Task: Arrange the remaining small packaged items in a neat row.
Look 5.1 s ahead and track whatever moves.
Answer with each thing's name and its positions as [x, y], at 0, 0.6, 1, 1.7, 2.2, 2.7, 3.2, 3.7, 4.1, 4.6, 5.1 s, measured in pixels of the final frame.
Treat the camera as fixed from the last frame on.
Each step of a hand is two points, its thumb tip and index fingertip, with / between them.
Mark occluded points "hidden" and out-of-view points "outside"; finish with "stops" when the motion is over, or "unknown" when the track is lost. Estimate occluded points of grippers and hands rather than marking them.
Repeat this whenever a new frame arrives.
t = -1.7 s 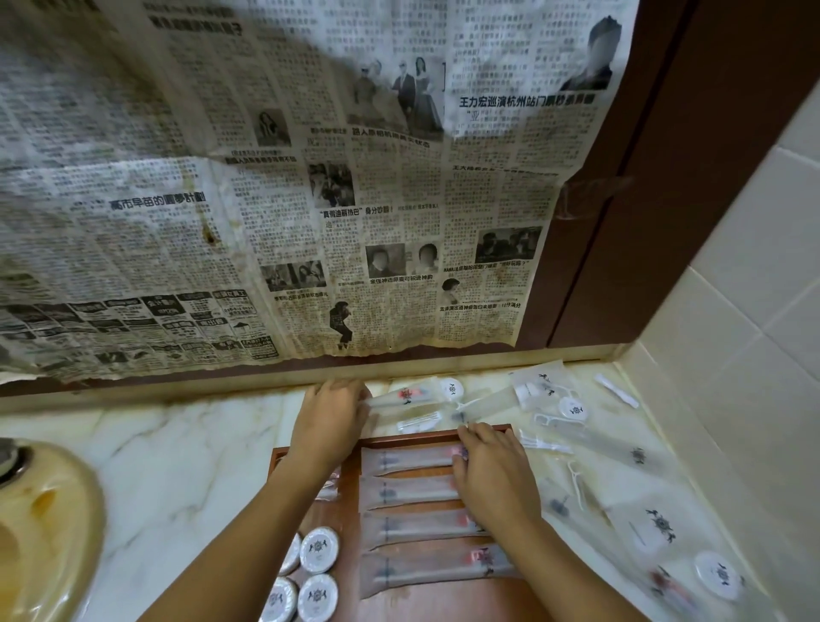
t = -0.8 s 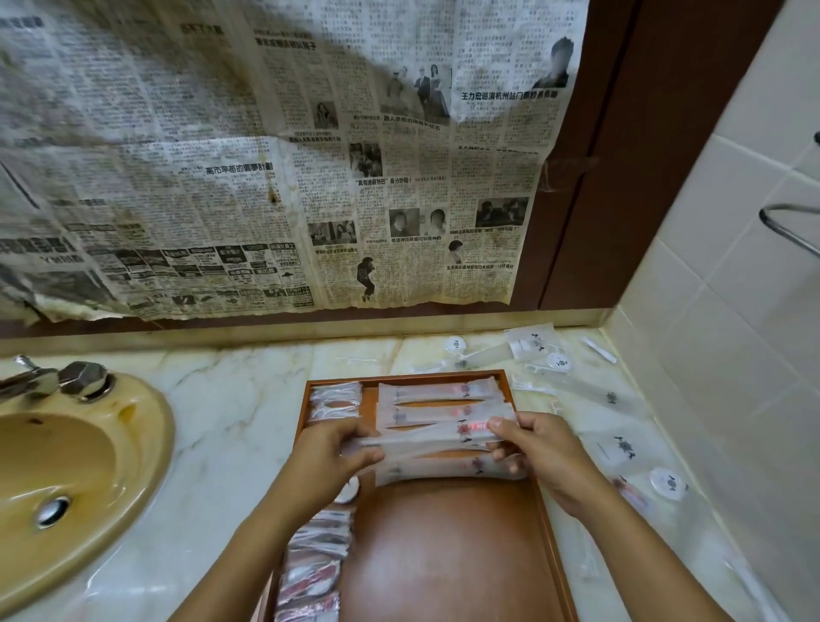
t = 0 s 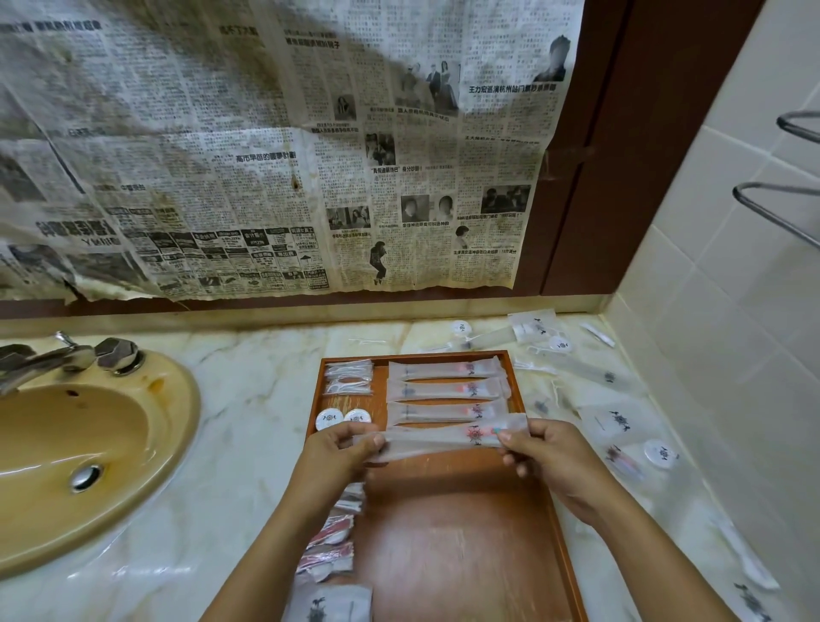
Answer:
toothbrush in frosted wrapper: [448, 437] [446, 442] [449, 439] [446, 444] [447, 440] [455, 466] [454, 467] [450, 467] [450, 466] [453, 467] [453, 473]
left hand: [381, 438]/[382, 438] [384, 445]/[388, 448] [382, 437]/[388, 434] [372, 436]/[376, 433] [378, 432]/[378, 426] [400, 454]/[397, 447] [390, 450]/[393, 437] [387, 497]/[386, 476] [386, 478]/[387, 471] [389, 472]/[389, 466] [405, 404]/[412, 399]
right hand: [500, 434]/[496, 446] [507, 451]/[504, 441] [513, 437]/[505, 447] [502, 447]/[497, 457] [506, 441]/[500, 448] [513, 465]/[526, 478] [517, 454]/[524, 437] [515, 500]/[508, 475] [516, 493]/[512, 471] [518, 492]/[514, 472] [530, 414]/[524, 397]

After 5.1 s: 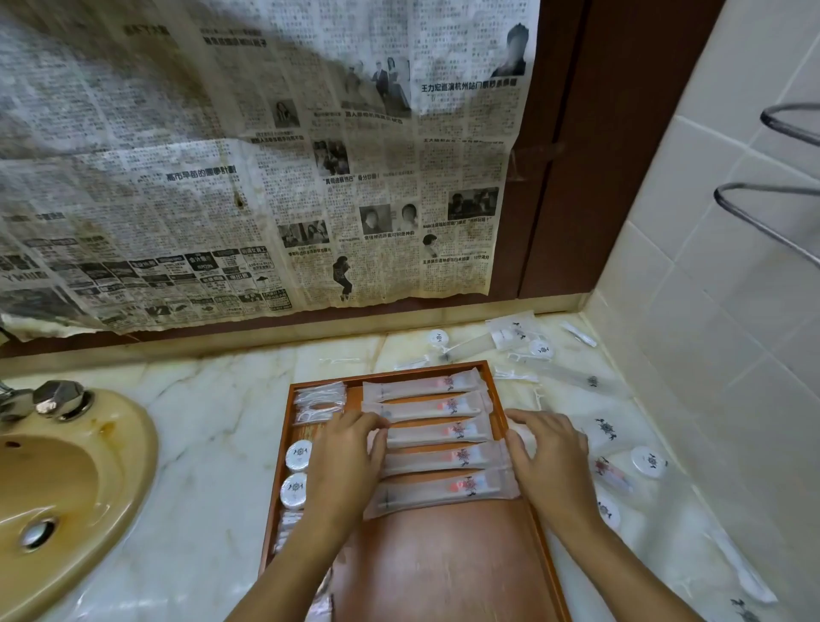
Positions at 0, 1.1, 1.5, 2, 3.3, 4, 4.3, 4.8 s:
toothbrush in frosted wrapper: [471, 346] [473, 340] [463, 326] [454, 372] [426, 512] [408, 539] [405, 544] [404, 545]
left hand: [380, 432]/[386, 425] [451, 345]/[452, 343] [438, 335]/[437, 347] [428, 400]/[433, 403] [360, 535]/[359, 507] [333, 533]/[332, 497] [322, 526]/[326, 500] [325, 523]/[326, 503]
right hand: [513, 433]/[505, 414] [500, 348]/[499, 335] [498, 341]/[494, 332] [459, 376]/[450, 389] [492, 497]/[487, 499] [505, 529]/[486, 527] [500, 544]/[486, 540] [496, 545]/[488, 546]

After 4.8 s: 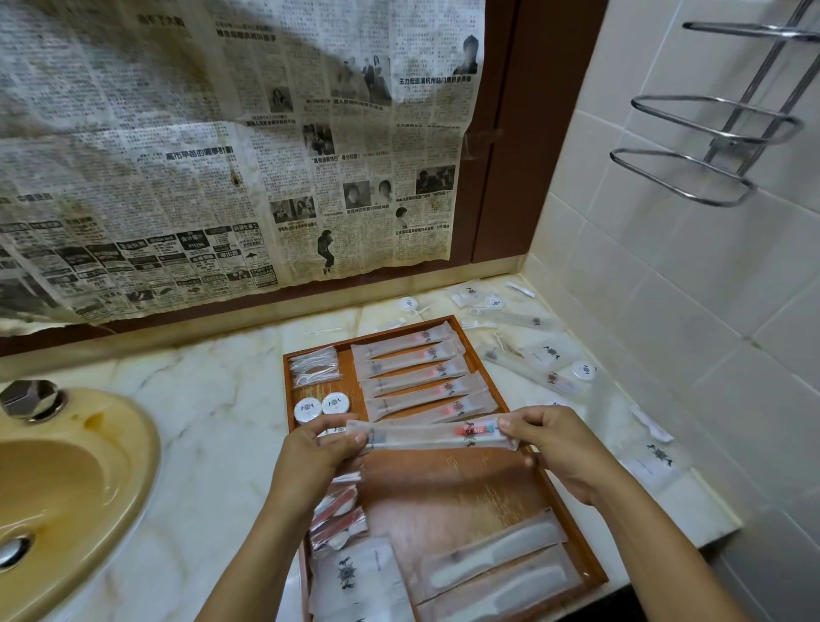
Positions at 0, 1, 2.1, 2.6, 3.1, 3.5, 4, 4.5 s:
left hand: [363, 433]/[360, 420] [381, 455]/[379, 441] [394, 457]/[385, 448] [396, 479]/[388, 467] [396, 474]/[386, 465] [399, 470]/[386, 462] [407, 392]/[407, 386] [414, 323]/[417, 321]
right hand: [498, 419]/[492, 423] [512, 426]/[504, 424] [490, 438]/[480, 425] [499, 446]/[488, 432] [497, 439]/[486, 426] [497, 440]/[486, 426] [505, 373]/[496, 363] [495, 318]/[488, 306]

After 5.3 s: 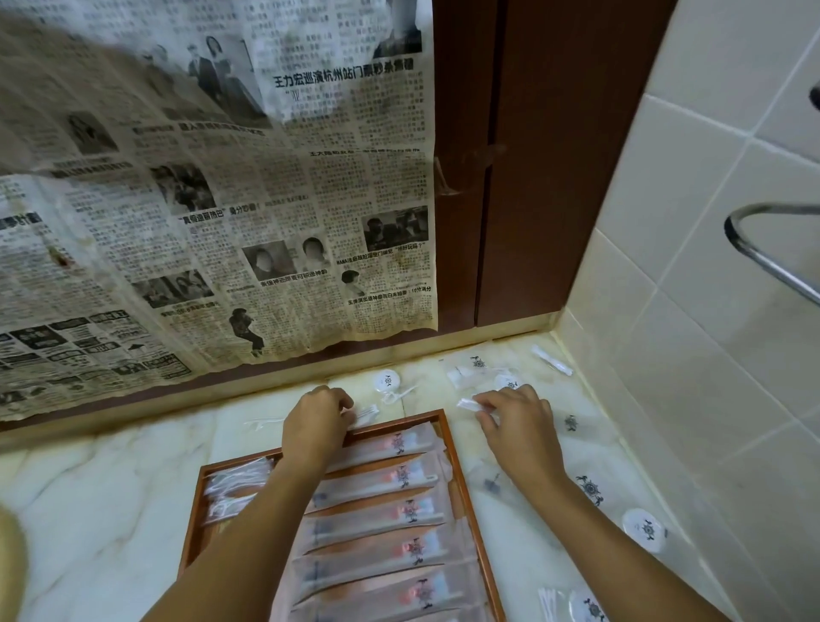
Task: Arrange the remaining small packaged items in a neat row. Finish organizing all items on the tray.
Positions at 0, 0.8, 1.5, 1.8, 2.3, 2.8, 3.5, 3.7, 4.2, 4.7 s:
small cotton swab packet: [360, 417] [291, 437] outside outside outside outside outside stops
small cotton swab packet: [474, 405] [393, 435] outside outside outside outside outside outside hidden hidden
left hand: [350, 408]/[350, 401] [287, 436]/[264, 454] outside outside outside outside outside outside outside [371, 532]/[400, 529]
right hand: [480, 412]/[475, 398] [401, 443]/[397, 430] outside outside outside outside outside outside outside/[318, 603] [507, 547]/[492, 526]

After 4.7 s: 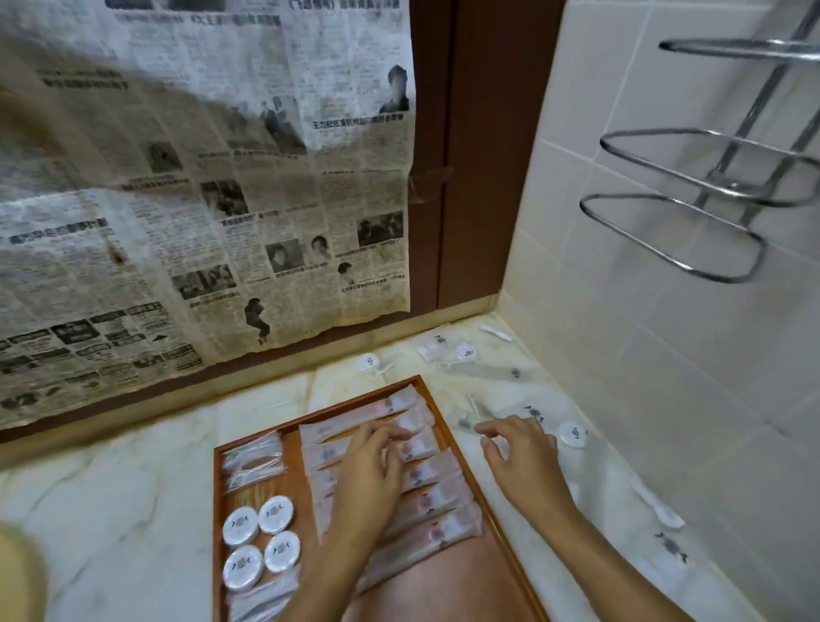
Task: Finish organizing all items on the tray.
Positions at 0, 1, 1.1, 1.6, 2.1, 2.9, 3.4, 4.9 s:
round white wrapped soap: [368, 363] [368, 363] [370, 361] [363, 364] [339, 381] [231, 563] [221, 563] [248, 516]
round white wrapped soap: [464, 351] [466, 348] [464, 348] [467, 349] [431, 361] [296, 528] [281, 546] [281, 548]
left hand: [390, 445]/[412, 436] [350, 366]/[358, 349] [359, 362]/[367, 346] [366, 367]/[362, 353] [349, 384]/[333, 369] [239, 574]/[215, 548] [225, 576]/[201, 548] [247, 523]/[223, 505]
right hand: [486, 442]/[474, 430] [463, 344]/[478, 349] [459, 347]/[478, 348] [462, 350]/[477, 348] [431, 372]/[428, 344] [298, 541]/[277, 508] [292, 548]/[256, 536] [277, 549]/[272, 520]

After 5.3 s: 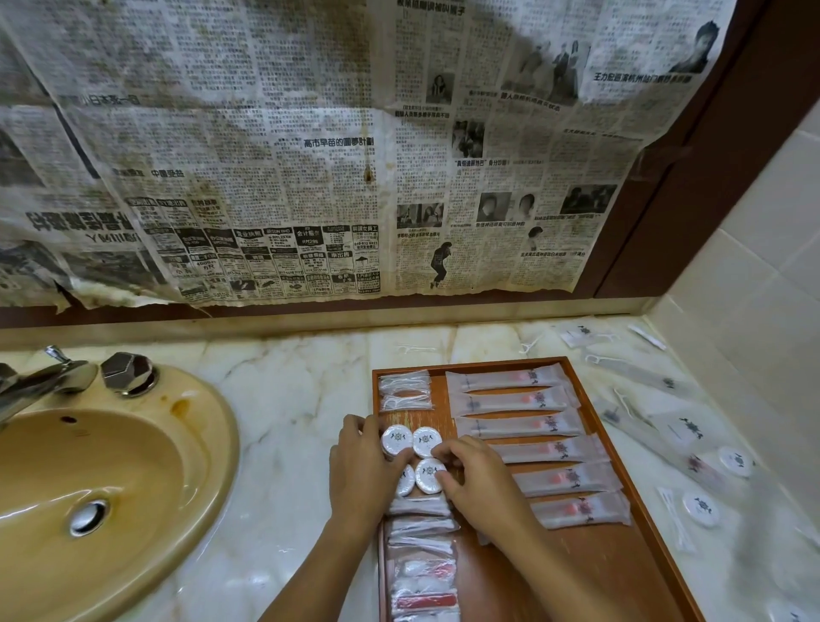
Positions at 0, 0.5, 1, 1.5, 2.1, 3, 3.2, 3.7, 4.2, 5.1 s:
flat frosted toiletry sachet: [579, 333] [579, 333] [579, 333] [579, 333] [579, 333] [588, 330] [594, 330] [554, 337] [484, 471] outside
left hand: [412, 443]/[385, 422] [409, 444]/[393, 419] [436, 419]/[430, 398] [548, 368]/[554, 363] [581, 338]/[581, 325] [576, 321]/[578, 323] [576, 316]/[579, 318] [556, 347]/[558, 358] [474, 472]/[473, 453] outside
right hand: [437, 467]/[430, 449] [440, 470]/[433, 452] [504, 459]/[497, 446] [629, 400]/[624, 382] [625, 359]/[625, 345] [629, 356]/[623, 347] [629, 352]/[624, 346] [582, 362]/[573, 353] [516, 497]/[514, 496] outside

